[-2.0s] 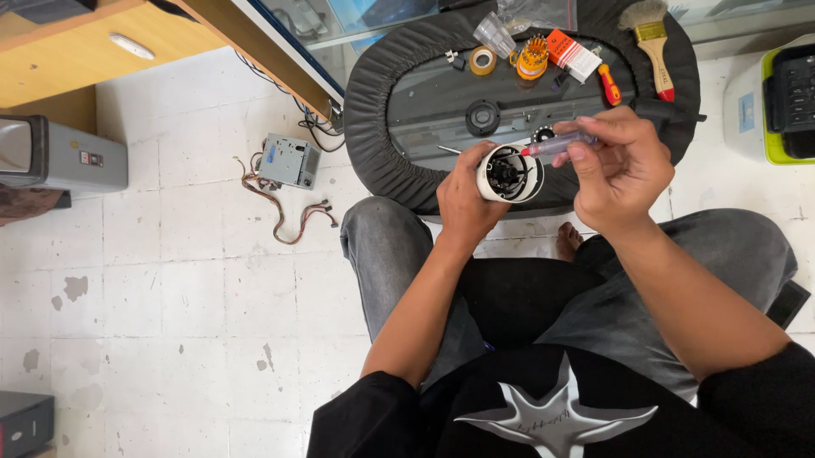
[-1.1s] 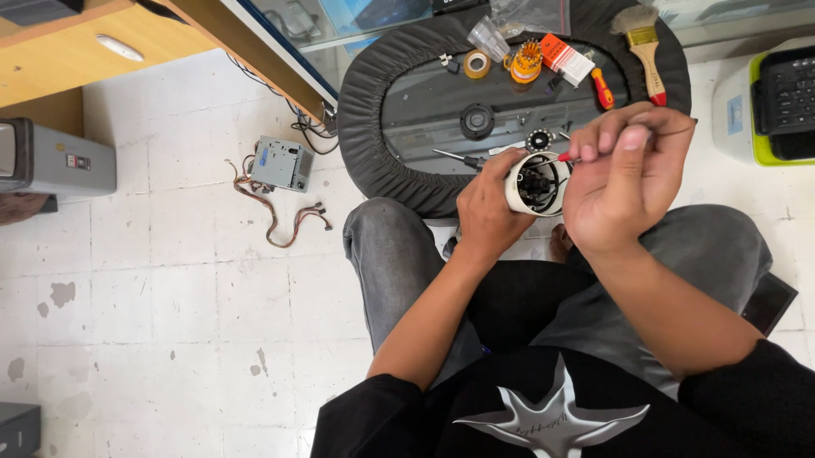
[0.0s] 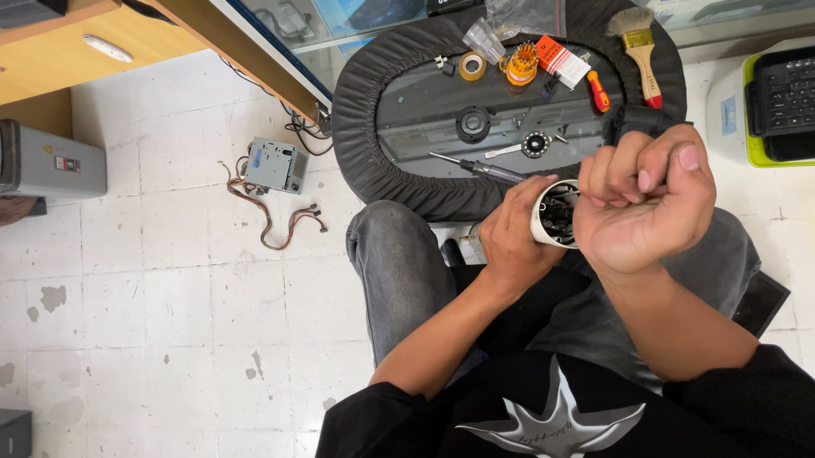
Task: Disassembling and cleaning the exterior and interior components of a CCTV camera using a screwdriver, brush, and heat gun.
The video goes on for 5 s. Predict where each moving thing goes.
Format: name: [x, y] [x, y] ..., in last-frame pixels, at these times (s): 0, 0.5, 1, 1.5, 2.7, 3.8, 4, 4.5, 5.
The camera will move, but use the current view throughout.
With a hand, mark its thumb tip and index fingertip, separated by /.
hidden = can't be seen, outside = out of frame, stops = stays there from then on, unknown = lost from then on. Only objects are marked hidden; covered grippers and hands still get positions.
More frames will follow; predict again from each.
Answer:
white cylindrical CCTV camera housing: [558, 214] [532, 194] [511, 182] [527, 202] [543, 208] [549, 207] [548, 207] [539, 205] [537, 207]
screwdriver with translucent purple handle and red collar: [581, 193] [572, 152] [552, 147] [606, 158] [611, 167] [611, 166] [601, 171] [592, 178] [588, 176]
left hand: [562, 206]/[547, 180] [532, 195]/[514, 164] [507, 182]/[489, 154] [522, 184]/[519, 165] [540, 199]/[528, 173] [552, 200]/[537, 172] [552, 203]/[534, 172] [547, 206]/[525, 169] [545, 205]/[523, 170]
right hand: [681, 149]/[648, 183] [630, 125]/[609, 113] [574, 131]/[603, 119] [623, 142]/[611, 147] [653, 153]/[633, 152] [685, 151]/[658, 146] [653, 157]/[661, 153] [643, 165]/[646, 156] [647, 164]/[632, 150]

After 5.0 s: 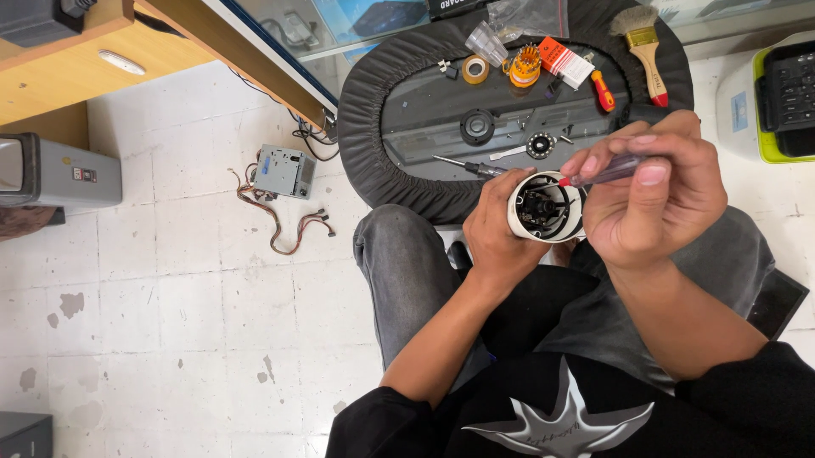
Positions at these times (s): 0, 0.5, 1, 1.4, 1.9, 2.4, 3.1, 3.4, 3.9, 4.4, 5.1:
white cylindrical CCTV camera housing: [544, 207] [547, 207] [510, 180] [499, 172] [475, 166] [478, 156] [477, 160] [490, 165] [484, 155] stops
screwdriver with translucent purple handle and red collar: [593, 176] [604, 169] [557, 143] [549, 148] [520, 148] [528, 134] [519, 138] [528, 137] stops
left hand: [552, 205]/[529, 171] [550, 200]/[531, 171] [504, 184]/[491, 149] [494, 177]/[479, 142] [476, 163]/[465, 138] [477, 157]/[472, 130] [486, 171]/[471, 134] [498, 177]/[484, 139] [496, 172]/[478, 131] [489, 161]/[468, 124] [487, 157]/[471, 125]
right hand: [652, 163]/[637, 149] [670, 156]/[682, 142] [596, 129]/[610, 113] [583, 129]/[580, 120] [536, 143]/[537, 135] [519, 141]/[524, 120] [520, 134]/[524, 122] [524, 142]/[514, 127] [543, 142]/[547, 118] [531, 139]/[528, 120] [530, 141]/[528, 124]

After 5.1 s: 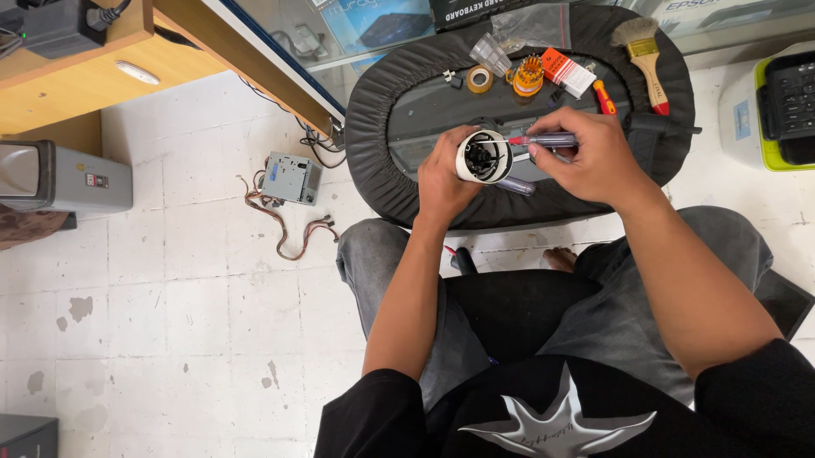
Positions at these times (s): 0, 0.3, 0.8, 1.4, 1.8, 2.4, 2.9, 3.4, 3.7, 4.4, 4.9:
white cylindrical CCTV camera housing: [484, 156] [483, 156] [483, 157] [491, 161] [489, 160] [481, 158] [479, 155] [476, 157] [476, 156] [470, 152] [467, 151]
screwdriver with translucent purple handle and red collar: [535, 140] [534, 141] [534, 140] [533, 142] [531, 141] [526, 138] [523, 133] [520, 130] [520, 132] [511, 132] [511, 134]
left hand: [491, 162]/[475, 131] [490, 162]/[475, 131] [490, 161]/[474, 131] [490, 161]/[482, 132] [487, 160]/[481, 132] [480, 160]/[473, 133] [479, 162]/[470, 134] [476, 167]/[466, 134] [477, 166]/[466, 134] [468, 169]/[459, 128] [476, 164]/[457, 127]
right hand: [533, 146]/[532, 130] [531, 147]/[531, 131] [532, 147]/[534, 131] [535, 149]/[531, 131] [533, 144]/[528, 131] [524, 145]/[530, 116] [527, 132]/[529, 132] [517, 139]/[517, 123] [522, 132]/[525, 132] [514, 128]/[509, 126] [517, 142]/[507, 126]

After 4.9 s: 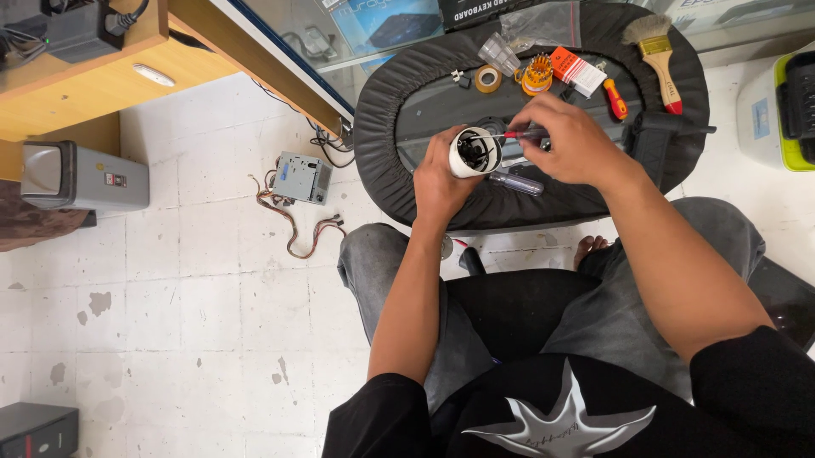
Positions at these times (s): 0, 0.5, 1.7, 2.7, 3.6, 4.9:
white cylindrical CCTV camera housing: [474, 151] [479, 161] [401, 160] [424, 160] [451, 162] [456, 167]
screwdriver with translucent purple handle and red collar: [518, 135] [512, 148] [512, 117] [501, 103] [495, 178] [500, 182]
left hand: [484, 164]/[464, 128] [494, 165]/[473, 138] [425, 169]/[388, 147] [439, 181]/[404, 143] [457, 162]/[433, 139] [451, 156]/[439, 145]
right hand: [525, 143]/[515, 126] [488, 145]/[479, 141] [498, 123]/[501, 119] [504, 117]/[499, 89] [488, 177]/[486, 171] [495, 176]/[488, 172]

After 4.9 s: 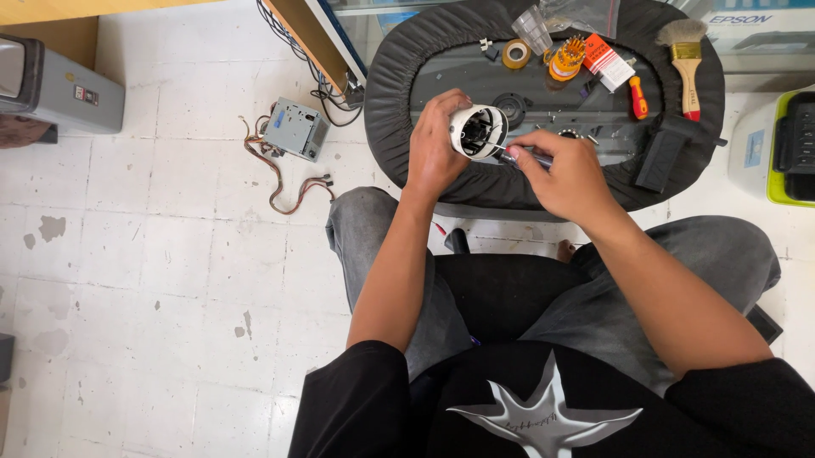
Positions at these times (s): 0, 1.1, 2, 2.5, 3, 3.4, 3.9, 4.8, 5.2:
white cylindrical CCTV camera housing: [478, 132] [492, 143] [505, 135] [521, 135] stops
screwdriver with translucent purple handle and red collar: [520, 155] [529, 165] [557, 150] [571, 155] [570, 152] [577, 148] [575, 149] stops
left hand: [474, 120]/[467, 104] [489, 134]/[487, 118] [506, 139]/[495, 110] [523, 140]/[512, 110] [519, 140]/[508, 110] [520, 140]/[512, 110] [521, 143]/[511, 111] stops
right hand: [515, 148]/[509, 143] [519, 165]/[514, 157] [547, 153]/[549, 141] [572, 146]/[580, 151] [563, 156]/[575, 136] [568, 149]/[573, 134] [570, 154]/[574, 138] [567, 156]/[572, 134] [562, 151]/[573, 118]

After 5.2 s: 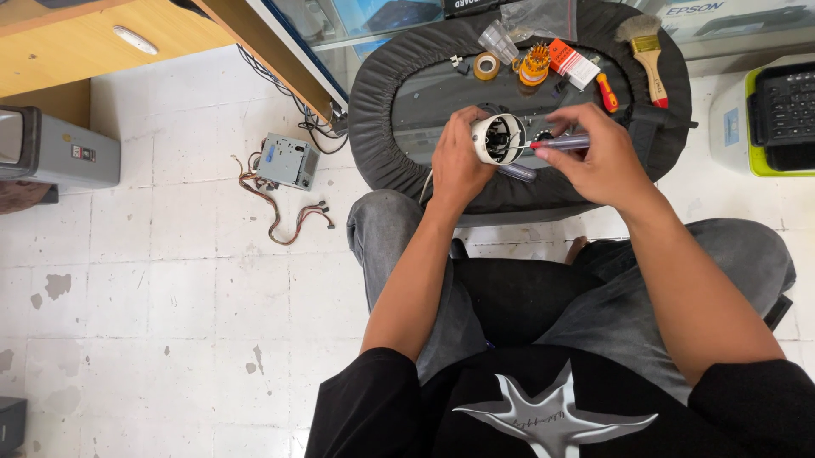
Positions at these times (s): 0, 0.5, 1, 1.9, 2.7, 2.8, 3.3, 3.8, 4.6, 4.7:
white cylindrical CCTV camera housing: [498, 139] [491, 136] [486, 135] [487, 129] [491, 135] [489, 137] [485, 144] [480, 143] [476, 133] [470, 131]
screwdriver with translucent purple handle and red collar: [549, 144] [542, 146] [532, 144] [538, 139] [534, 137] [530, 138] [512, 134] [510, 131] [525, 127] [535, 117]
left hand: [496, 146]/[483, 117] [489, 141]/[475, 114] [485, 142]/[469, 115] [490, 134]/[472, 108] [492, 136]/[476, 112] [492, 137]/[475, 115] [475, 141]/[472, 121] [465, 142]/[467, 119] [481, 137]/[458, 115] [475, 135]/[451, 112]
right hand: [541, 151]/[547, 119] [544, 133]/[544, 136] [529, 153]/[528, 135] [534, 146]/[534, 133] [509, 147]/[506, 138] [506, 148]/[501, 139] [495, 156]/[494, 147] [484, 151]/[484, 144] [492, 138]/[491, 130] [497, 125]/[498, 119]

